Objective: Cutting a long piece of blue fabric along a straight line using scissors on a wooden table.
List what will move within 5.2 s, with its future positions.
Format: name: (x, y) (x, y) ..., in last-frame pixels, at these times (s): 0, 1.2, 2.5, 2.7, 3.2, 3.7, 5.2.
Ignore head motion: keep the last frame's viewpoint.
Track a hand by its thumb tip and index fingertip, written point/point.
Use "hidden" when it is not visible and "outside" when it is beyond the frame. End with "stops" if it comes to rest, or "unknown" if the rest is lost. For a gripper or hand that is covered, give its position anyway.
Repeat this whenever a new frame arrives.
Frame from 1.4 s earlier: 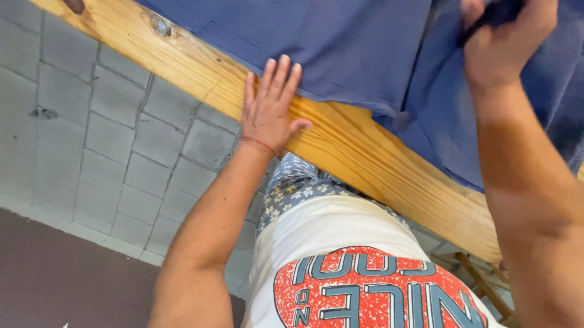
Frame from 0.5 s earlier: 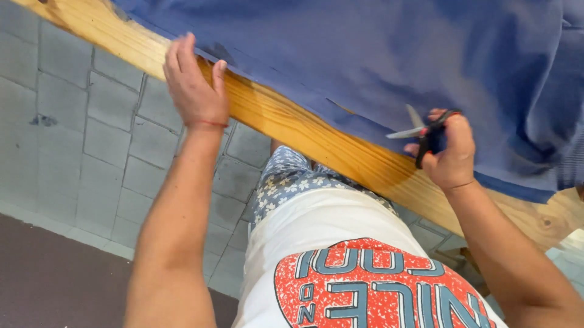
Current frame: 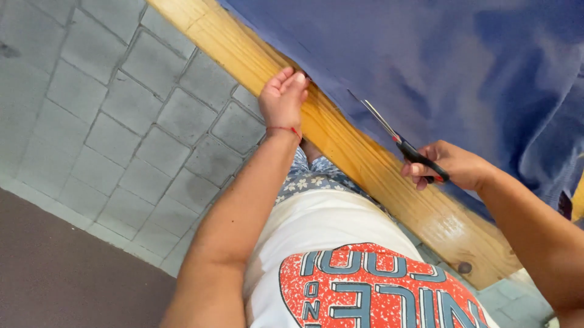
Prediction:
black and red scissors: (400, 141) (378, 110) (367, 98) (367, 98) (359, 96) (352, 85) (341, 76)
long blue fabric piece: (438, 77) (407, 56) (405, 45) (403, 43) (392, 33) (391, 30) (376, 17)
left hand: (300, 75)/(292, 69) (345, 90)/(340, 95) (350, 94)/(345, 98) (351, 93)/(346, 97) (324, 72)/(321, 77) (328, 72)/(326, 78) (310, 51)/(307, 67)
right hand: (410, 171)/(407, 174) (383, 140)/(396, 141) (371, 129)/(385, 129) (372, 131)/(385, 131) (360, 126)/(374, 130) (355, 116)/(370, 119) (346, 109)/(361, 110)

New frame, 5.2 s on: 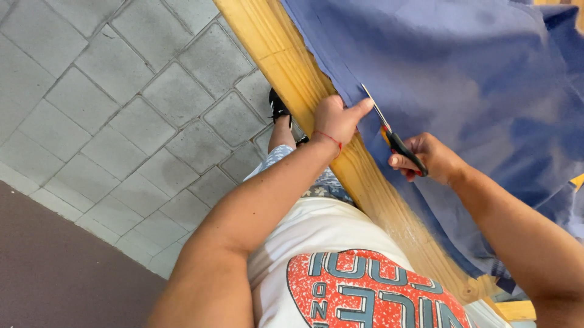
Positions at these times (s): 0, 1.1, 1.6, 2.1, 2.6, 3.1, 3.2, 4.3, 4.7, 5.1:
black and red scissors: (389, 132) (383, 117) (379, 108) (377, 108) (370, 95) (369, 95) (368, 94) (364, 83) (363, 82) (361, 75)
long blue fabric piece: (447, 102) (442, 90) (441, 88) (440, 84) (438, 79) (438, 76) (437, 75) (435, 69) (434, 66) (434, 60)
left hand: (368, 103)/(357, 112) (363, 100)/(356, 105) (364, 100)/(358, 104) (355, 77)/(346, 86) (344, 75)/(339, 80) (346, 77)/(340, 83) (346, 77)/(340, 83) (349, 76)/(343, 82) (331, 38)/(325, 51) (330, 44)/(326, 50)
right hand: (387, 164)/(399, 167) (383, 151)/(393, 153) (373, 138)/(388, 144) (371, 142)/(385, 147) (364, 127)/(378, 133) (363, 128)/(377, 134) (365, 128)/(377, 134) (361, 116)/(374, 121) (360, 118)/(371, 123) (358, 111)/(372, 116)

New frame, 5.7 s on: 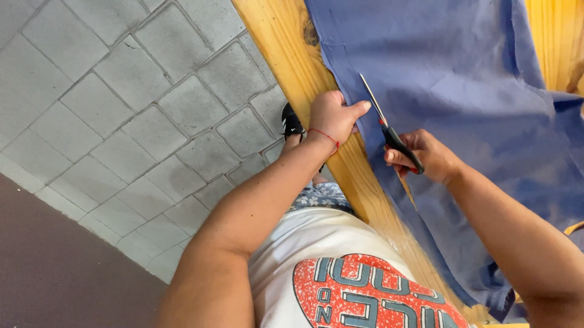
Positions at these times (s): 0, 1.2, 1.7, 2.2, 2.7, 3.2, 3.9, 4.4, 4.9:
black and red scissors: (386, 128) (379, 116) (376, 106) (374, 106) (378, 113) (372, 104) (370, 93) (367, 98) (362, 85)
long blue fabric piece: (455, 130) (455, 128) (455, 126) (454, 127) (463, 133) (449, 105) (453, 104) (449, 108) (448, 102)
left hand: (364, 105)/(357, 108) (365, 103)/(358, 107) (366, 105)/(358, 109) (367, 106)/(358, 109) (349, 52)/(341, 56) (350, 67)/(337, 68) stops
right hand: (379, 160)/(391, 164) (371, 149)/(382, 155) (370, 138)/(381, 147) (366, 135)/(379, 144) (373, 139)/(379, 150) (372, 138)/(371, 142) (360, 128)/(373, 137) (362, 135)/(375, 142) (355, 121)/(367, 129)

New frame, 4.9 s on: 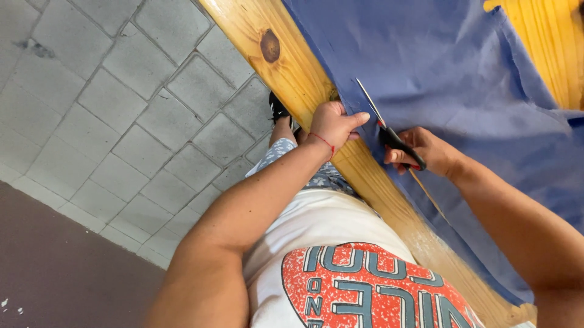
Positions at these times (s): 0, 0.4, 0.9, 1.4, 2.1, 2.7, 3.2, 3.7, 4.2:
black and red scissors: (383, 127) (382, 125) (381, 122) (378, 115) (370, 105) (370, 103) (369, 100) (365, 89) (365, 87)
long blue fabric piece: (464, 137) (462, 134) (461, 132) (459, 128) (456, 122) (455, 118) (455, 114) (454, 107) (453, 102)
left hand: (368, 114)/(363, 113) (369, 113)/(364, 112) (357, 92)/(351, 93) (355, 94)/(352, 93) (357, 95)/(354, 94) (345, 69)/(341, 72) stops
right hand: (382, 158)/(393, 163) (380, 158)/(390, 161) (377, 154)/(388, 158) (376, 149)/(389, 152) (365, 137)/(376, 144) (368, 136)/(376, 142) (365, 134)/(377, 139) (359, 120)/(373, 128) (361, 120)/(373, 126)

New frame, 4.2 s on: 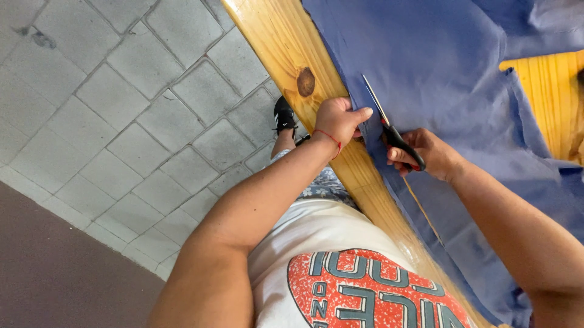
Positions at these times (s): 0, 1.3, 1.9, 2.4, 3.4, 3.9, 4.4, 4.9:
black and red scissors: (387, 125) (379, 106) (379, 102) (373, 86) (369, 70) (371, 70) (370, 67) (364, 54)
long blue fabric piece: (467, 149) (462, 134) (461, 130) (458, 117) (459, 102) (459, 102) (453, 92) (451, 84)
left hand: (371, 109)/(367, 108) (354, 76)/(350, 77) (360, 74)/(354, 74) (361, 73)/(357, 75) (347, 49)/(344, 53) (347, 49)/(342, 53) (336, 19)/(331, 31) (337, 19)/(340, 22)
right hand: (381, 155)/(391, 161) (377, 137)/(384, 146) (374, 136)/(383, 143) (370, 118)/(383, 131) (369, 102)/(376, 115) (370, 103)/(380, 115) (370, 97)/(373, 116) (364, 85)/(370, 107)

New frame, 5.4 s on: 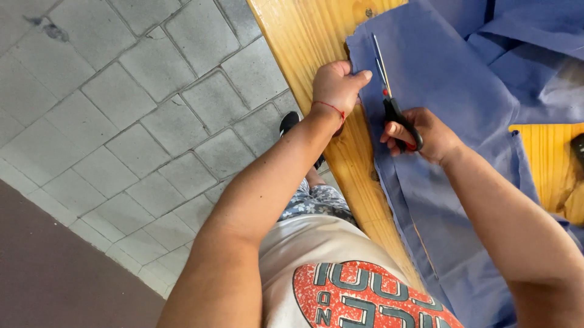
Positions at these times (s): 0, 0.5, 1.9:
black and red scissors: (388, 95) (385, 88) (383, 74)
long blue fabric piece: (465, 138) (467, 133) (469, 124)
left hand: (370, 71)/(350, 83) (371, 70)/(352, 83) (371, 72)/(366, 74)
right hand: (383, 123)/(386, 141) (381, 117)/(384, 134) (376, 104)/(382, 120)

